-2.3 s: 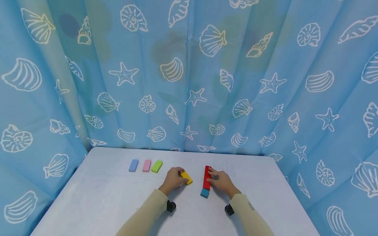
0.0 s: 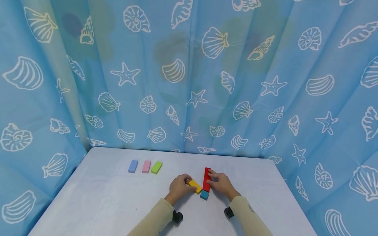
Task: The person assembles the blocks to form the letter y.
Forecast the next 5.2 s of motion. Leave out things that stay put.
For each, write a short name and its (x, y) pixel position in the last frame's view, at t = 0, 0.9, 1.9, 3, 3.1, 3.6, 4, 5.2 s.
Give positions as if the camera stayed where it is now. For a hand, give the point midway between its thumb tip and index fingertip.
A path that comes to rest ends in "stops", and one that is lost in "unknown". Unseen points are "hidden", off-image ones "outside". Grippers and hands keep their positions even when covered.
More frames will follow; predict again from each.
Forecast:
left hand: (197, 182) (196, 182) (194, 178) (190, 170) (189, 172) (180, 166) (174, 163) (164, 162)

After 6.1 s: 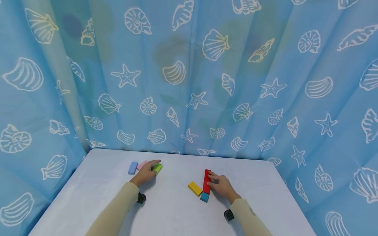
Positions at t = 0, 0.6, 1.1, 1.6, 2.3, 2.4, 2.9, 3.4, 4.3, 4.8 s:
lime green block: (157, 168) (158, 170) (160, 174) (162, 174) (167, 175) (168, 175) (170, 176) (174, 177) (179, 177) (181, 177)
left hand: (163, 164) (165, 167) (165, 169) (168, 170) (171, 172) (172, 172) (174, 171) (177, 172) (181, 172) (184, 173)

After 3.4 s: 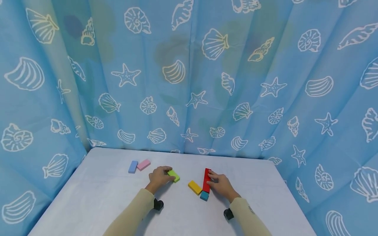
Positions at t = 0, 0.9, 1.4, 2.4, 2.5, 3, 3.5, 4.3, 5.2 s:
lime green block: (174, 176) (179, 176) (181, 176) (185, 177) stops
left hand: (177, 171) (181, 172) (184, 172) stops

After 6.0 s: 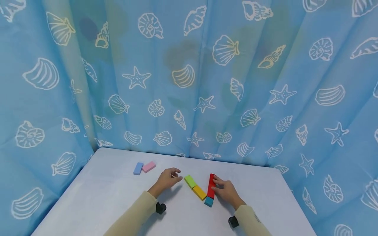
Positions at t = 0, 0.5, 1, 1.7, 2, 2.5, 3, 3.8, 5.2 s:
left hand: (184, 172) (179, 171) (175, 169) (168, 171) (166, 170) (163, 167) (157, 164) (153, 161) (153, 162)

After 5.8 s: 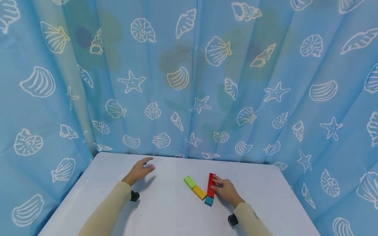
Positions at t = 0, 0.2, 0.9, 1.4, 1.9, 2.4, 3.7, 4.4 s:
pink block: (150, 167) (150, 167) (154, 170) (157, 174) (159, 176) (160, 179) (169, 188) (175, 194)
left hand: (158, 161) (160, 162) (161, 167) (162, 170) (165, 173) (166, 175) (175, 185) (181, 191)

